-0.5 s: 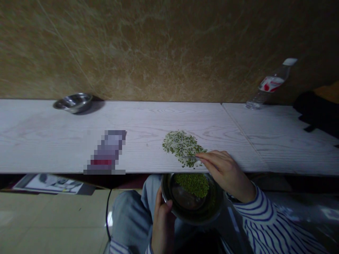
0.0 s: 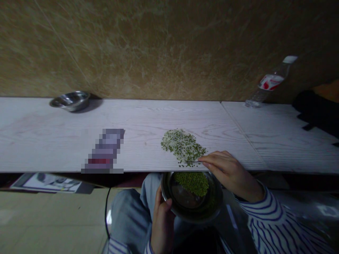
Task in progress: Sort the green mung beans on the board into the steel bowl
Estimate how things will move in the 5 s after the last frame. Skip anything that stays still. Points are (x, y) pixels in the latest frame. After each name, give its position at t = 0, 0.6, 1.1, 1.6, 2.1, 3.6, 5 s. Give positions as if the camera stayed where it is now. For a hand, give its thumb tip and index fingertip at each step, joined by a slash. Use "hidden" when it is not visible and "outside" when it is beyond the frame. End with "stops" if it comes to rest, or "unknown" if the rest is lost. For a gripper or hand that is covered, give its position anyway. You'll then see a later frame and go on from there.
small flat metal scraper: (195, 162) (197, 155) (200, 163) (204, 163) (206, 164) (193, 167) (185, 165)
right hand: (206, 163)/(197, 161) (208, 158)/(200, 155) (212, 167)/(203, 164) (218, 167)/(208, 163) (220, 168)/(211, 163) (205, 169)/(196, 165) (196, 166)/(187, 162)

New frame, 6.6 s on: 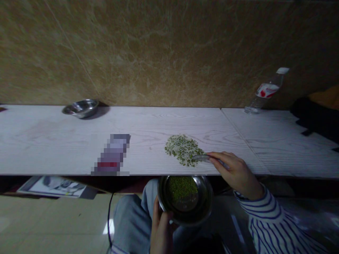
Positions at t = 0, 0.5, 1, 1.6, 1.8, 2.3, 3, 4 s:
steel bowl with mung beans: (185, 199) (187, 200) (189, 201) (189, 201) (190, 201) (192, 201) (192, 200) hidden
small flat metal scraper: (202, 157) (189, 159) (187, 146) (191, 148) (195, 149) (201, 157) (208, 161) (203, 161)
right hand: (211, 160)/(205, 155) (197, 157)/(190, 154) (193, 144)/(187, 142) (200, 152)/(193, 149) (204, 153)/(197, 150) (212, 161)/(204, 158) (219, 165)/(211, 161) (212, 165)/(206, 160)

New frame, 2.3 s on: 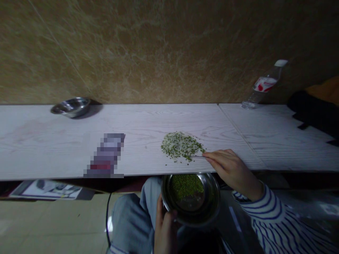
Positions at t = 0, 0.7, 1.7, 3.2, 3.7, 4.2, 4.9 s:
small flat metal scraper: (199, 155) (205, 158) (201, 158) (193, 163) (190, 166) (185, 167) (183, 161)
right hand: (209, 159)/(201, 156) (216, 162)/(208, 159) (210, 162)/(204, 158) (204, 166)/(195, 162) (200, 168)/(192, 163) (195, 171)/(187, 166) (193, 165)/(187, 159)

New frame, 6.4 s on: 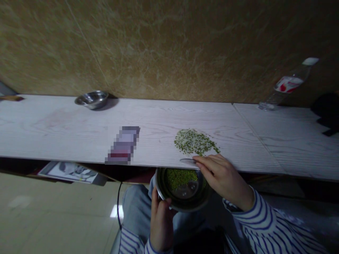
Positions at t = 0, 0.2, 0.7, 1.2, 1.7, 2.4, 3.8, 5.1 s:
small flat metal scraper: (189, 161) (190, 156) (200, 144) (188, 154) (192, 141) (191, 150) (184, 159) (194, 158)
right hand: (199, 165)/(191, 160) (200, 159)/(193, 154) (207, 146)/(202, 141) (196, 155)/(189, 150) (201, 143)/(194, 139) (200, 152)/(192, 149) (195, 160)/(186, 158) (206, 160)/(196, 157)

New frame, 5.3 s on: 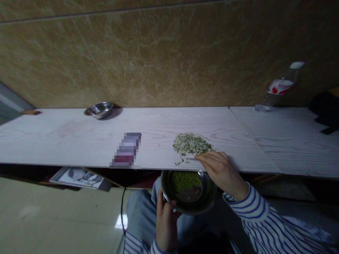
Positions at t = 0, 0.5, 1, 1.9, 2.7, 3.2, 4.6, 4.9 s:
steel bowl with mung beans: (189, 190) (188, 190) (186, 190) (186, 196) (184, 196) (183, 196) (188, 195) (189, 195)
small flat metal scraper: (191, 159) (188, 161) (184, 159) (188, 162) (194, 155) (194, 148) (188, 139) (194, 134)
left hand: (173, 197)/(164, 181) (171, 197)/(163, 182) (170, 198)/(161, 182) (169, 204)/(160, 190) (167, 204)/(159, 191) (167, 204)/(159, 191) (172, 199)/(162, 187) (173, 199)/(163, 185)
right hand: (202, 162)/(193, 159) (198, 163)/(190, 160) (195, 163)/(187, 160) (199, 166)/(191, 163) (202, 158)/(197, 151) (199, 153)/(195, 144) (194, 141)/(189, 137) (199, 137)/(195, 131)

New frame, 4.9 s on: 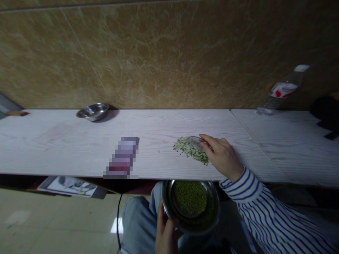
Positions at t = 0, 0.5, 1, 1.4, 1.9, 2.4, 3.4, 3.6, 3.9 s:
steel bowl with mung beans: (191, 206) (191, 206) (189, 205) (190, 204) (191, 205) (189, 205) (180, 202) (181, 203) (188, 204)
small flat metal scraper: (197, 140) (189, 131) (178, 139) (181, 149) (188, 159) (185, 136) (172, 157) (178, 162) (185, 164)
pile of mung beans and rice: (192, 149) (192, 149) (190, 150) (190, 154) (187, 153) (191, 154) (183, 159) (187, 159) (190, 160)
left hand: (175, 212)/(163, 194) (173, 214)/(163, 197) (172, 214)/(161, 196) (172, 215)/(162, 196) (173, 214)/(163, 195) (172, 215)/(162, 196) (161, 210)/(154, 190) (162, 211)/(156, 190) (169, 211)/(162, 190)
right hand: (202, 143)/(198, 137) (194, 132)/(191, 130) (183, 135)/(180, 136) (187, 145)/(183, 147) (197, 156)/(189, 158) (193, 137)/(189, 135) (178, 152)/(175, 155) (186, 156)/(182, 159) (193, 157)/(188, 162)

